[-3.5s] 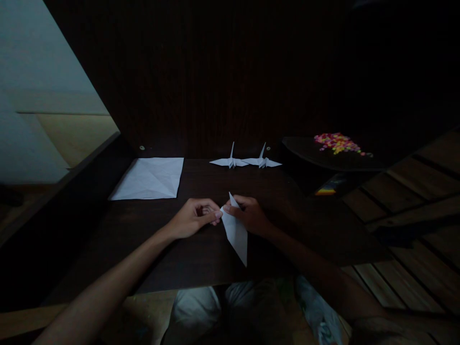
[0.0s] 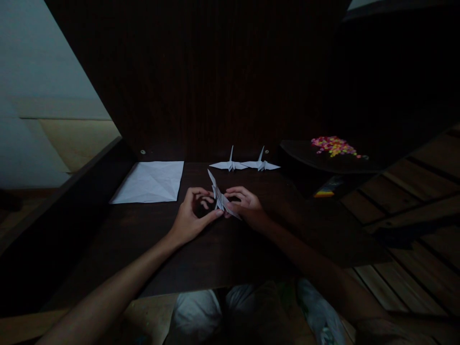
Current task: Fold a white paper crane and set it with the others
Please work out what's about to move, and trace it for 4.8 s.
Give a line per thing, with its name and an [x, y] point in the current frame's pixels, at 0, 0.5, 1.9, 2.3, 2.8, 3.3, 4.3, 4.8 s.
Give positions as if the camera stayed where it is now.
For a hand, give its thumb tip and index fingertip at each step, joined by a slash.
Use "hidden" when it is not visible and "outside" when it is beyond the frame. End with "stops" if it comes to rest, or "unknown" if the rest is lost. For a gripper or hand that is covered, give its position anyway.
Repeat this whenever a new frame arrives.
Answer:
white paper crane: [221, 201] [220, 206] [222, 226] [222, 227] [222, 223] [220, 228] stops
left hand: [221, 213]/[208, 196] [220, 215]/[218, 198] [225, 230]/[220, 231] [226, 230]/[221, 236] [222, 223]/[225, 211] [224, 224]/[222, 223] [219, 212]/[216, 217] [218, 209]/[217, 212]
right hand: [228, 207]/[227, 193] [229, 208]/[228, 197] [224, 225]/[228, 229] [223, 229]/[228, 231] [223, 223]/[225, 225] [225, 215]/[223, 212] [221, 219]/[227, 221] [221, 220]/[227, 222]

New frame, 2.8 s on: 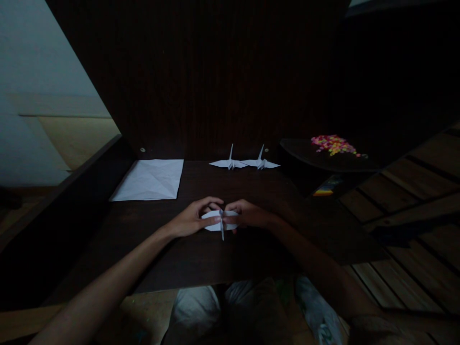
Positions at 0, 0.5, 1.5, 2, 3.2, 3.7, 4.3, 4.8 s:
white paper crane: [221, 220] [219, 226] [219, 221] [218, 222] [217, 224] [215, 225] [216, 217] [217, 205]
left hand: [222, 221]/[225, 209] [223, 221]/[221, 221] [218, 210]/[215, 214] [217, 207]/[216, 210] [215, 202]/[212, 203] [214, 203]/[212, 203] [198, 187]/[208, 190] [221, 213]/[222, 211]
right hand: [223, 221]/[225, 223] [224, 213]/[223, 210] [221, 217]/[226, 219] [220, 217]/[226, 220] [218, 219]/[226, 222] [218, 220]/[224, 222] [219, 217]/[220, 218] [225, 208]/[222, 206]

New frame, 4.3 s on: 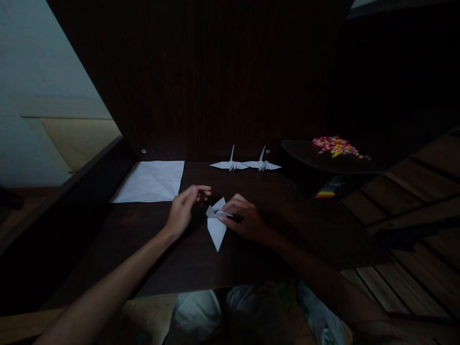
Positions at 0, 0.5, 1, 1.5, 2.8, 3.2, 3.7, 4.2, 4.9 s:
white paper crane: [217, 219] [218, 207] [213, 219] [220, 227] [222, 221] [222, 220] [223, 220] [223, 222] [218, 208]
left hand: [199, 189]/[209, 192] [222, 215]/[223, 213] [214, 227]/[212, 232] [221, 231]/[219, 235] [219, 222]/[214, 230] [218, 220]/[212, 228] [217, 222]/[211, 228] [217, 223]/[211, 229] [211, 212]/[206, 217]
right hand: [220, 219]/[221, 221] [226, 210]/[224, 209] [228, 209]/[225, 203] [224, 232]/[228, 232] [228, 219]/[232, 226] [231, 217]/[233, 225] [233, 218]/[235, 225] [234, 219]/[237, 226] [232, 205]/[233, 207]

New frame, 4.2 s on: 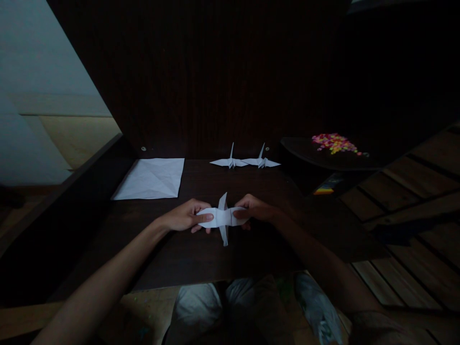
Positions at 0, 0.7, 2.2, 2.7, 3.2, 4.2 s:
white paper crane: [223, 218] [217, 205] [217, 213] stops
left hand: [217, 219]/[211, 225] [211, 208]/[206, 214] [213, 207]/[209, 200] [215, 205]/[210, 204] [211, 202]/[210, 194] [212, 205]/[214, 195]
right hand: [234, 215]/[237, 222] [231, 202]/[232, 203] stops

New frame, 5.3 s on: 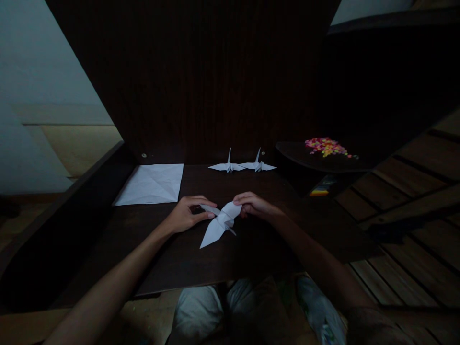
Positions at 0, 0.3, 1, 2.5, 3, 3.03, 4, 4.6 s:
white paper crane: [222, 220] [223, 220] [218, 204] [220, 206] [225, 204] [224, 204] [224, 209] [224, 208]
left hand: [215, 216]/[218, 208] [216, 214]/[218, 211] [205, 203]/[210, 203] [210, 208]/[214, 206] [212, 204]/[213, 204] [213, 206]/[214, 207] [222, 218]/[219, 226] [222, 218]/[217, 226]
right hand: [233, 205]/[232, 207] [233, 205]/[232, 207] [242, 192]/[236, 187] [235, 192]/[231, 198] [230, 195]/[231, 202] stops

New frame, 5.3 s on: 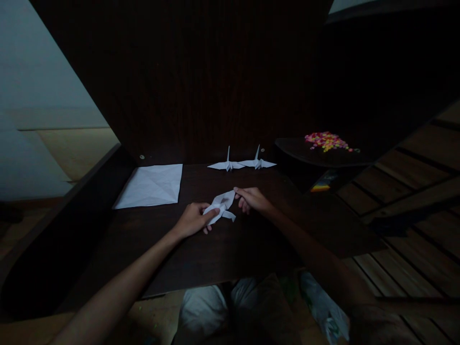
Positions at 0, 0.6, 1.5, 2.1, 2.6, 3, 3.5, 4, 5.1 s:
white paper crane: [221, 207] [216, 209] [261, 178] [260, 175] [261, 177] [261, 178] [260, 177] [258, 179] [256, 173]
left hand: [221, 210]/[217, 217] [208, 204]/[209, 212] [208, 203]/[206, 212] [208, 203]/[205, 212] [208, 202]/[204, 211] [207, 202]/[204, 212] [200, 197]/[198, 202] [183, 190]/[182, 189] [179, 191]/[173, 191]
right hand: [231, 188]/[236, 199] [227, 209]/[231, 211] [269, 180]/[270, 183] [266, 176]/[269, 179] [267, 178]/[270, 181] [267, 179]/[270, 182] [266, 178]/[271, 181] [266, 178]/[267, 182] [261, 176]/[266, 175]

